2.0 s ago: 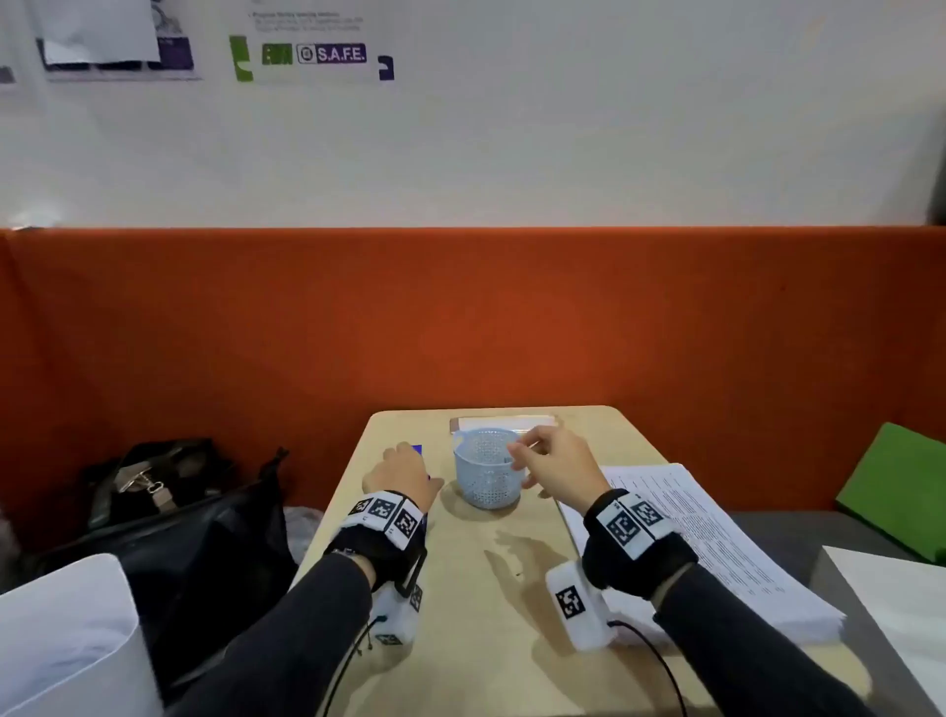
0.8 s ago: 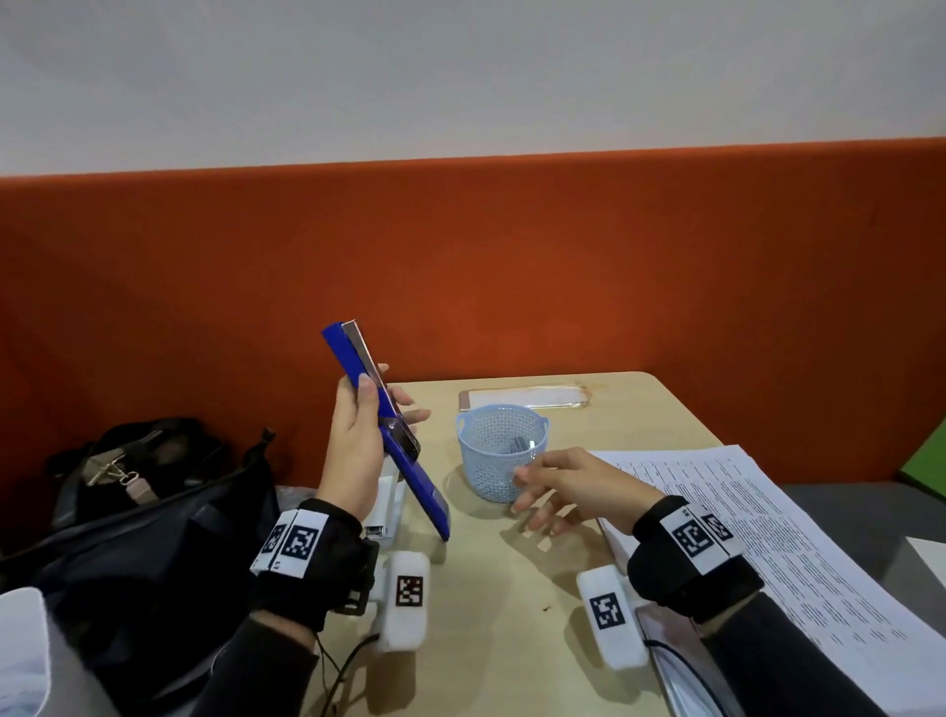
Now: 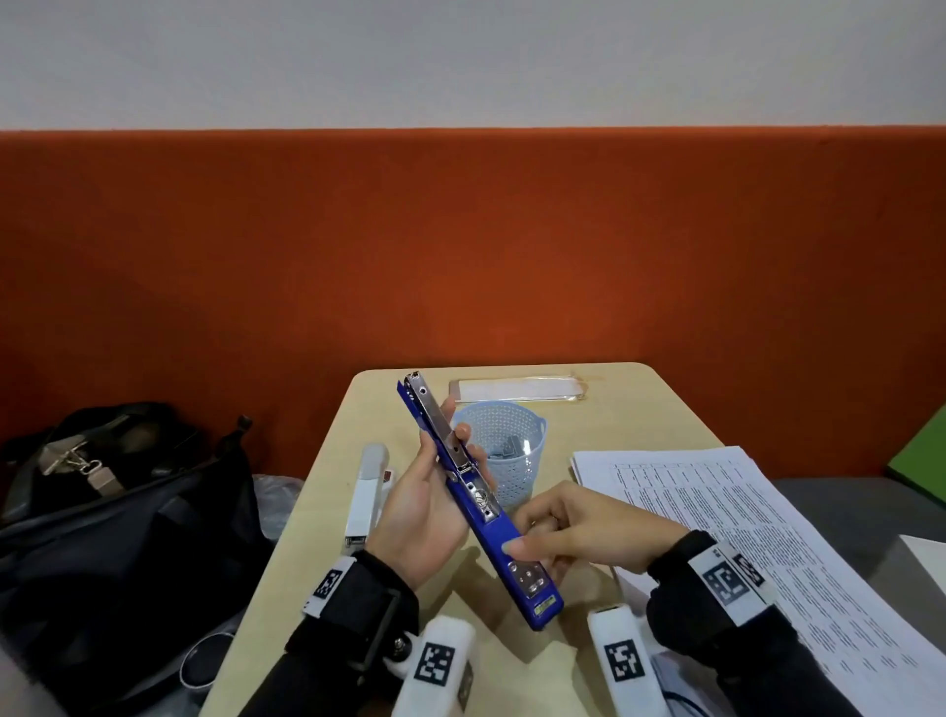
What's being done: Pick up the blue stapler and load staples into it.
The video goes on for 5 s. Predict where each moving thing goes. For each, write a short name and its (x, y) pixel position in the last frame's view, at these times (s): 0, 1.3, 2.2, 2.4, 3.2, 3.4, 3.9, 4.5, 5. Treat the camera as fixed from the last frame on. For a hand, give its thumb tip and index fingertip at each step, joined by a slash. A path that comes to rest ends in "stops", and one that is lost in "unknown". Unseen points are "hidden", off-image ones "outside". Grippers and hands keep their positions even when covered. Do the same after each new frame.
blue stapler: (479, 500) (479, 490) (461, 507) (432, 487) (415, 468) (431, 460) (485, 421) (571, 551) (517, 572)
left hand: (430, 425)/(459, 396) (463, 425)/(502, 431) (460, 419)/(485, 420) (412, 406)/(440, 395) (361, 400)/(388, 377) (371, 400)/(410, 381) (406, 416)/(473, 404) (509, 444)/(563, 474) (528, 465)/(569, 487)
right hand: (502, 541)/(503, 551) (534, 410)/(534, 415) (522, 425)/(538, 464) (510, 441)/(519, 471) (472, 557)/(450, 514) (492, 519)/(474, 492) (588, 410)/(575, 415) (566, 417)/(558, 413) (533, 440)/(523, 420)

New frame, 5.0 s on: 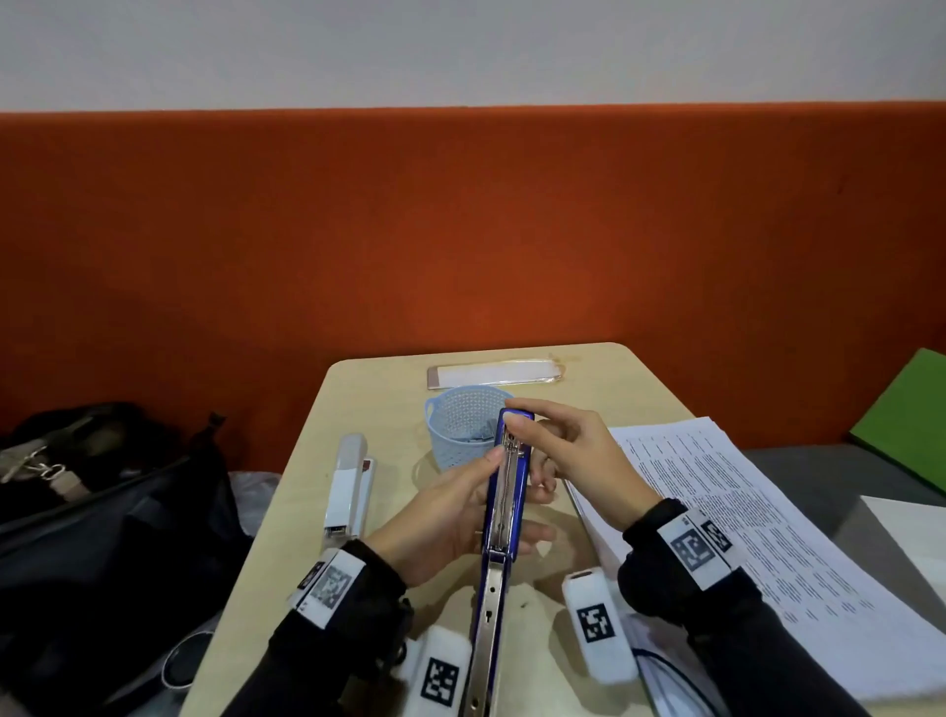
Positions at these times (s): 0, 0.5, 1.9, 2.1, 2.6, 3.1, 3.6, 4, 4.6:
blue stapler: (498, 550) (492, 571) (459, 538) (460, 536) (449, 532) (422, 509) stops
light blue mesh basket: (466, 426) (466, 426) (466, 426) (466, 426) (466, 426) (460, 452) (463, 444) (461, 441) (453, 443)
left hand: (506, 445)/(548, 464) (497, 453)/(528, 483) (439, 430)/(471, 450) (438, 430)/(475, 448) (422, 427)/(454, 444) (390, 409)/(438, 416) (395, 408)/(446, 419) (392, 408)/(440, 426) (397, 409)/(437, 433)
right hand: (511, 420)/(500, 401) (505, 425)/(491, 409) (493, 406)/(504, 398) (496, 382)/(509, 390) (475, 439)/(477, 432) (479, 462)/(470, 424) (485, 471)/(477, 429) (488, 458)/(482, 442) (462, 449)/(454, 435)

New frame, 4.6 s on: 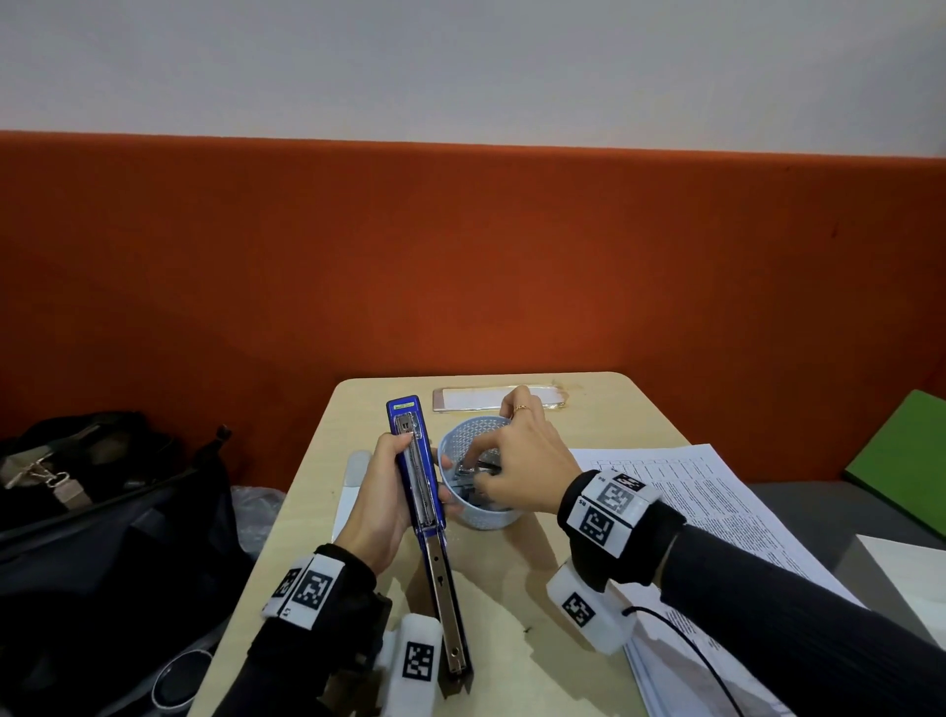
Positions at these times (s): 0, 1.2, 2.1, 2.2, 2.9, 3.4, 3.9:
blue stapler: (429, 532) (432, 529) (447, 539) (447, 541) (482, 581) (494, 604) (497, 608)
short staple strip: hidden (465, 435) (505, 441) (505, 443) (520, 430) (508, 460) (507, 474)
left hand: (409, 433)/(446, 458) (402, 433)/(444, 453) (432, 432)/(461, 445) (436, 433)/(467, 439) (486, 474)/(515, 480) (505, 509)/(530, 491) (505, 517)/(524, 494)
right hand: (470, 474)/(461, 460) (458, 441)/(464, 435) (507, 443)/(509, 450) (507, 443)/(509, 450) (524, 437)/(528, 432) (516, 461)/(511, 456) (508, 478)/(512, 473)

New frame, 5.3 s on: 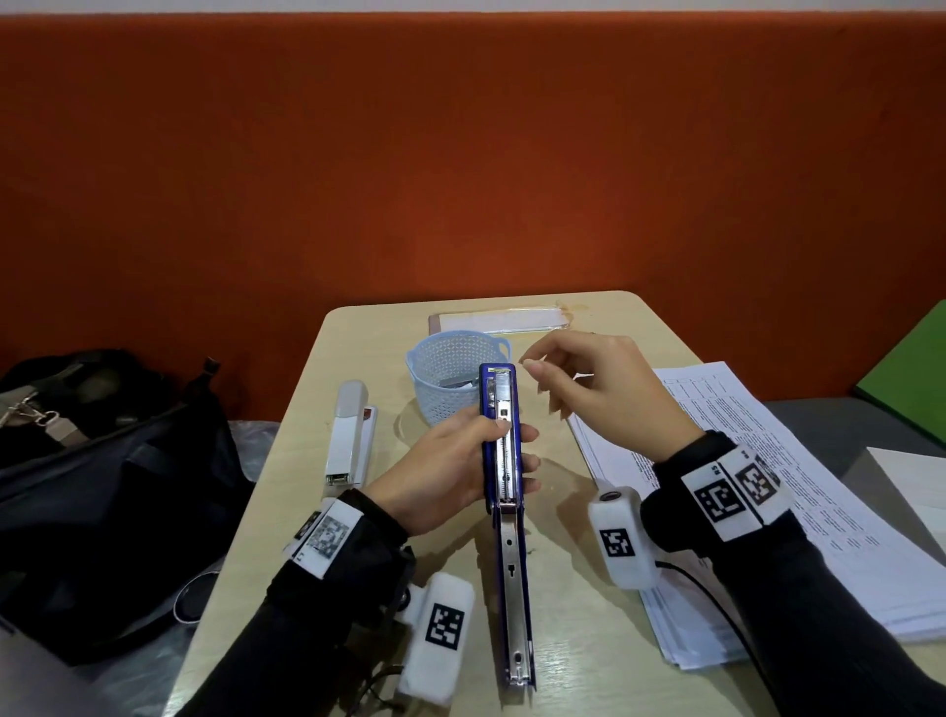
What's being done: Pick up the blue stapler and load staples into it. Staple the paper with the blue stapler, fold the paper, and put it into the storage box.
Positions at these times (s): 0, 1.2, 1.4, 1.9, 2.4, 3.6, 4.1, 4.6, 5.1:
blue stapler: (506, 512) (441, 404) (443, 401) (483, 386) (505, 407) (821, 546) (800, 544) (802, 542) (819, 545)
left hand: (511, 422)/(531, 410) (409, 350)/(409, 322) (413, 341)/(414, 321) (509, 388)/(494, 342) (519, 437)/(526, 368) (709, 565)/(690, 490) (749, 630)/(704, 500) (743, 565)/(721, 544) (747, 542)/(721, 519)
right hand: (531, 360)/(530, 370) (520, 378)/(499, 398) (540, 351)/(502, 380) (513, 381)/(527, 346) (513, 367)/(495, 363) (825, 452)/(751, 483) (819, 459)/(739, 500) (823, 462)/(735, 498) (840, 460)/(752, 492)

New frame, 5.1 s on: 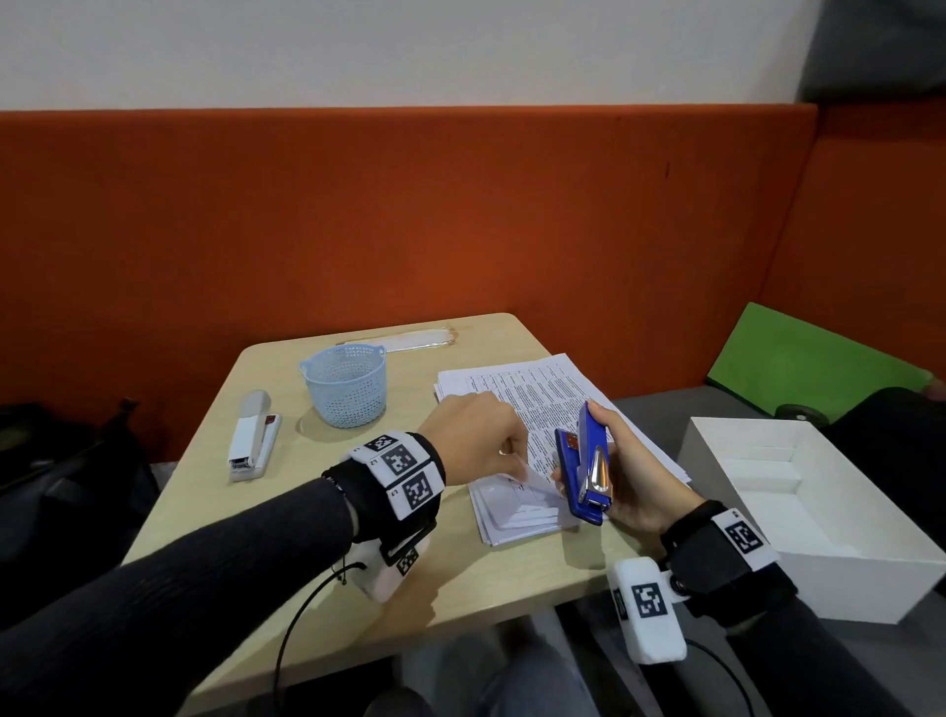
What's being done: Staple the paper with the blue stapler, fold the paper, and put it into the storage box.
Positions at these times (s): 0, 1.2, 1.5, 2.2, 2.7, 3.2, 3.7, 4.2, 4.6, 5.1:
blue stapler: (585, 466) (628, 544) (603, 522) (560, 524) (559, 518) stops
printed paper sheet: (540, 414) (502, 384) (512, 416) (488, 418) (486, 417) (473, 417) (468, 419) (461, 421) stops
left hand: (532, 467)/(521, 456) (493, 447)/(497, 421) (486, 450)/(487, 388) (475, 460)/(473, 382) (467, 460)/(467, 378) (457, 457)/(461, 378) (448, 459)/(453, 378) stops
right hand: (587, 405)/(550, 439) (610, 456)/(564, 496) (605, 435)/(541, 484) (556, 441)/(501, 454) (565, 429)/(507, 456) (569, 421)/(512, 441) (557, 422)/(505, 448) (568, 421)/(506, 444) (568, 418)/(509, 445) (547, 426)/(508, 451)

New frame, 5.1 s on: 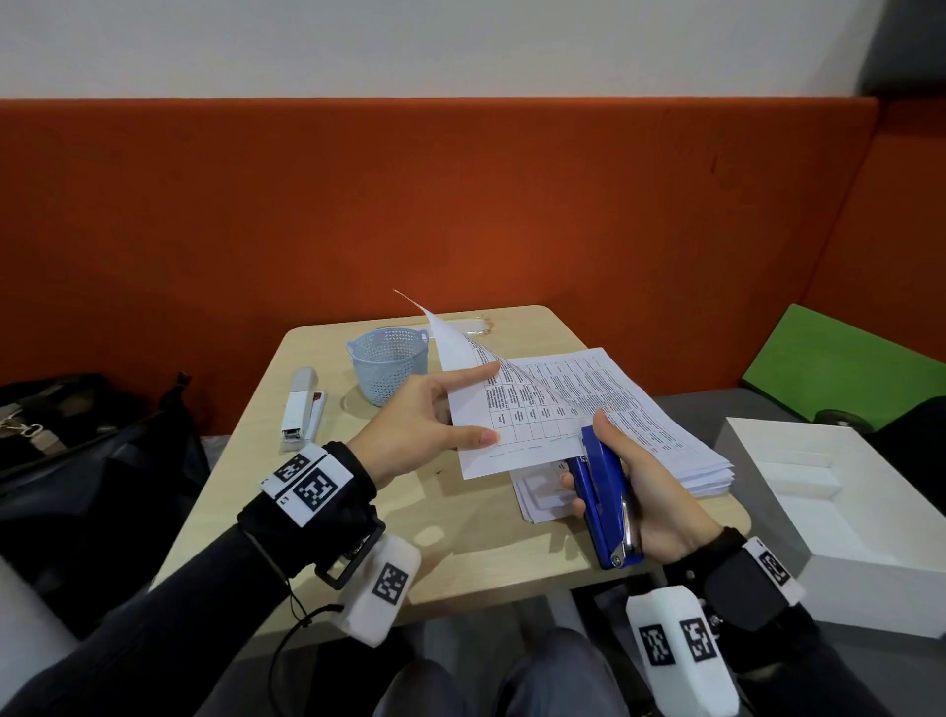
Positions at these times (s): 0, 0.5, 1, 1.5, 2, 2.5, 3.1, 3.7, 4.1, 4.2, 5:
blue stapler: (606, 498) (614, 487) (619, 426) (600, 430) (624, 473) (624, 473) (624, 473) (624, 473) (624, 473) (624, 473) hidden
printed paper sheet: (510, 405) (493, 399) (469, 376) (412, 372) (432, 382) (476, 414) (482, 449) (474, 445) stops
left hand: (495, 443)/(497, 367) (471, 435)/(474, 361) (417, 408)/(420, 334) (398, 413)/(401, 340) (416, 414)/(422, 356) (475, 418)/(472, 389) (472, 424)/(472, 407) (473, 419)/(477, 411) (475, 422)/(473, 402) (474, 421)/(472, 405) (464, 414)/(463, 403)
right hand: (594, 411)/(551, 435) (626, 401)/(568, 431) (595, 345)/(570, 386) (559, 354)/(577, 384) (507, 422)/(509, 387) (499, 415)/(512, 420) (514, 419)/(520, 421) (487, 441)/(505, 440) (487, 439)/(509, 433) (487, 436)/(508, 432) (484, 425)/(500, 434)

